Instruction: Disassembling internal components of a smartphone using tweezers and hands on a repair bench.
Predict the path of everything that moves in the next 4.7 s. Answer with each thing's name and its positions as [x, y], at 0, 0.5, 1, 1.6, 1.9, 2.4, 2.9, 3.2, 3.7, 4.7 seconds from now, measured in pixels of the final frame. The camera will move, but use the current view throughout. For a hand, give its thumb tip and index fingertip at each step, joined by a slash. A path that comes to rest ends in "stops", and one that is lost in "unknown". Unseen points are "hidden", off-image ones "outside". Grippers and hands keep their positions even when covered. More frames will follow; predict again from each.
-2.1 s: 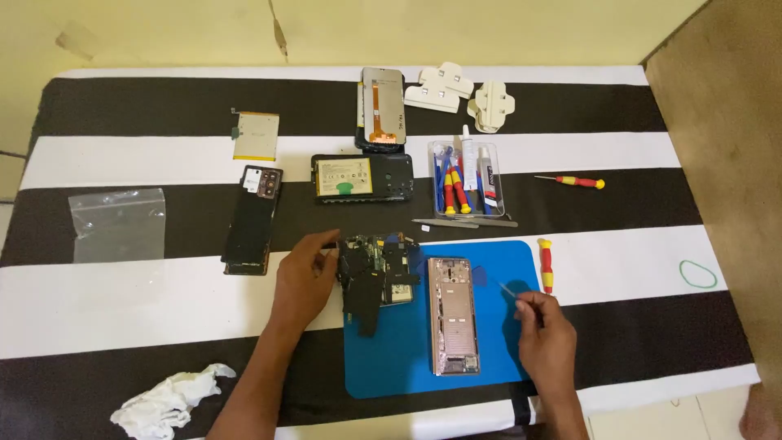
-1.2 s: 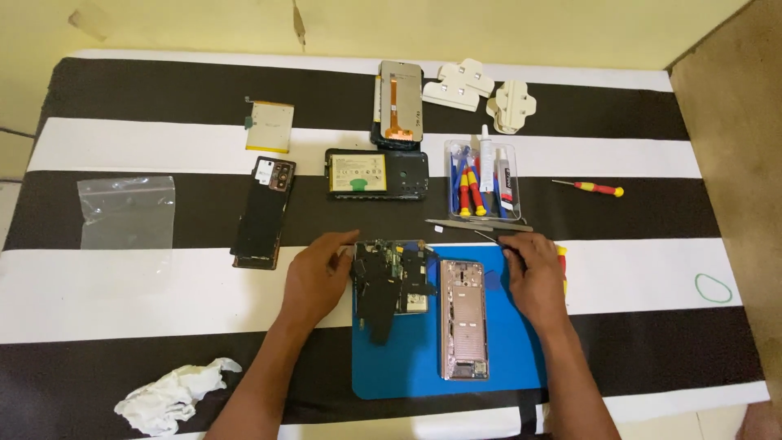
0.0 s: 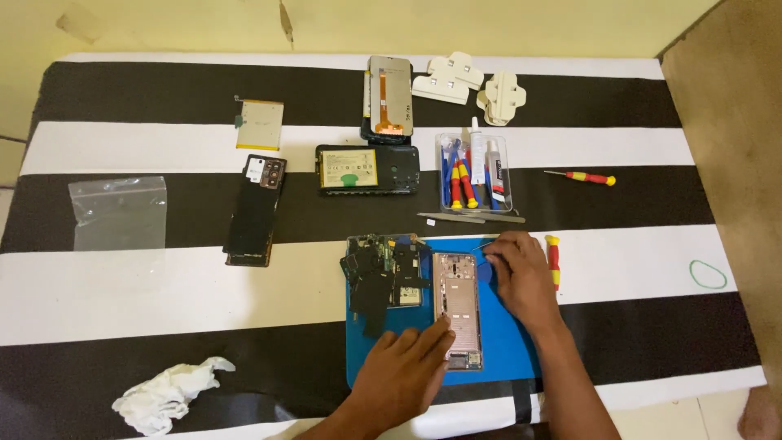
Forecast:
small thin metal strip: [479, 248] [484, 256] [476, 270] [465, 289] [447, 286] [446, 286] [446, 290] hidden hidden hidden
left hand: [445, 372]/[451, 334] [443, 362]/[443, 331] [444, 368]/[445, 344] [449, 366]/[438, 320] [448, 370]/[438, 329] stops
right hand: [490, 257]/[486, 247] [499, 248]/[490, 249] [518, 268]/[510, 274] [473, 295]/[468, 285] [458, 291]/[450, 283] [454, 293]/[448, 282] [452, 300]/[448, 289] [452, 304]/[448, 295] [451, 307]/[447, 298] [456, 303]/[452, 295]

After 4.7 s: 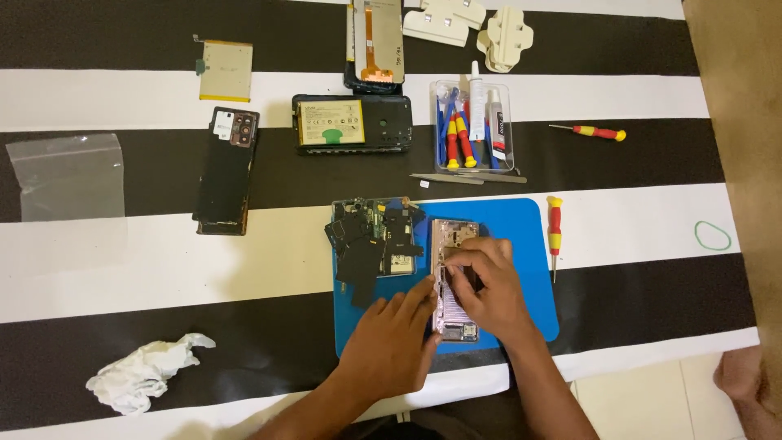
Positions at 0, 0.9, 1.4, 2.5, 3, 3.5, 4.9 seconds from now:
left hand: [440, 340]/[433, 297] [433, 340]/[439, 296] [433, 341]/[441, 295] [433, 338]/[440, 299] [430, 341]/[439, 300] [430, 345]/[436, 313] [432, 330]/[423, 323]
right hand: [451, 270]/[447, 261] [448, 267]/[445, 260] [447, 270]/[445, 262] [452, 261]/[449, 257] [449, 269]/[443, 266] [445, 268]/[441, 271] [444, 294]/[444, 295]

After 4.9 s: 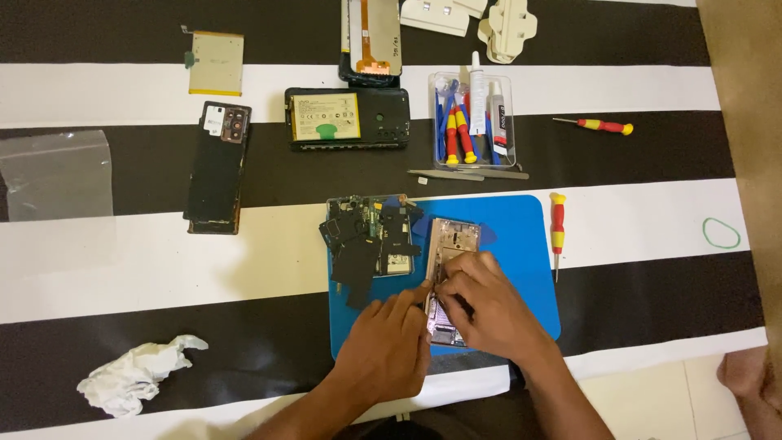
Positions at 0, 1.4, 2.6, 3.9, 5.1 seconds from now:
right hand: [442, 296]/[441, 297] [442, 304]/[441, 304] [443, 309]/[444, 311] stops

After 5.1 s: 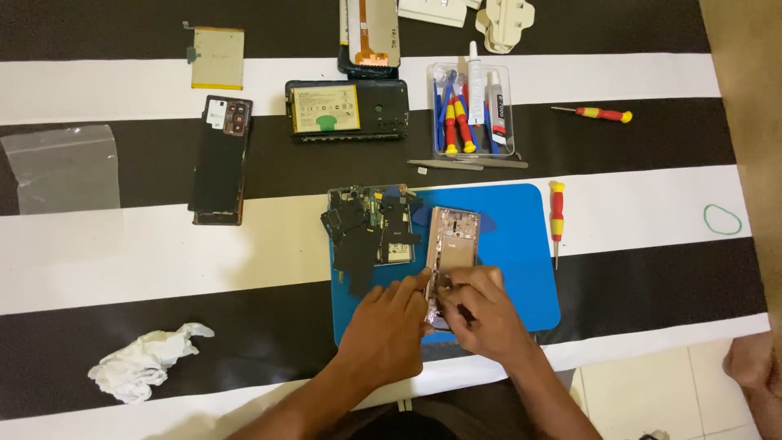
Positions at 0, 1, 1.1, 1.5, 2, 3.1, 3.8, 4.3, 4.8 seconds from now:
right hand: [446, 301]/[448, 302] [441, 303]/[447, 305] [441, 305]/[445, 307] [438, 305]/[444, 302] [437, 313]/[438, 306] [437, 306]/[440, 296] [439, 298]/[438, 290] [439, 301]/[439, 294] [435, 317]/[437, 309]

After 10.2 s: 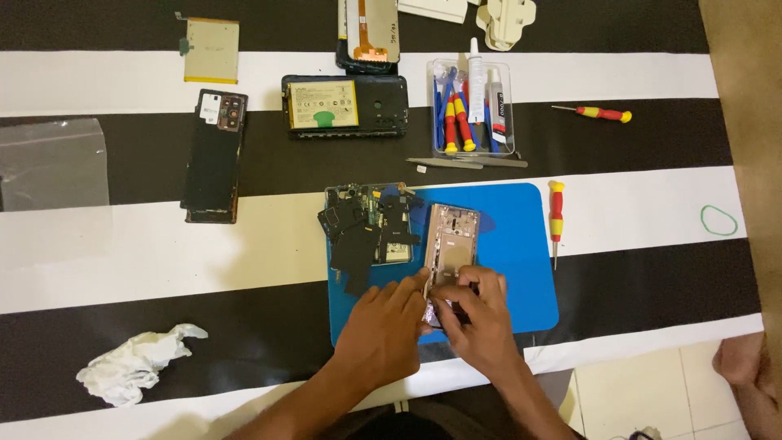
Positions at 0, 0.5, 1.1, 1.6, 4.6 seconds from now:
left hand: [422, 331]/[422, 301] [419, 330]/[419, 309] [420, 332]/[423, 297] [420, 325]/[416, 310] [488, 323]/[502, 317]
right hand: [439, 298]/[437, 293] [436, 300]/[438, 294] [436, 299]/[438, 295] [437, 303]/[438, 296] [427, 310]/[445, 274]

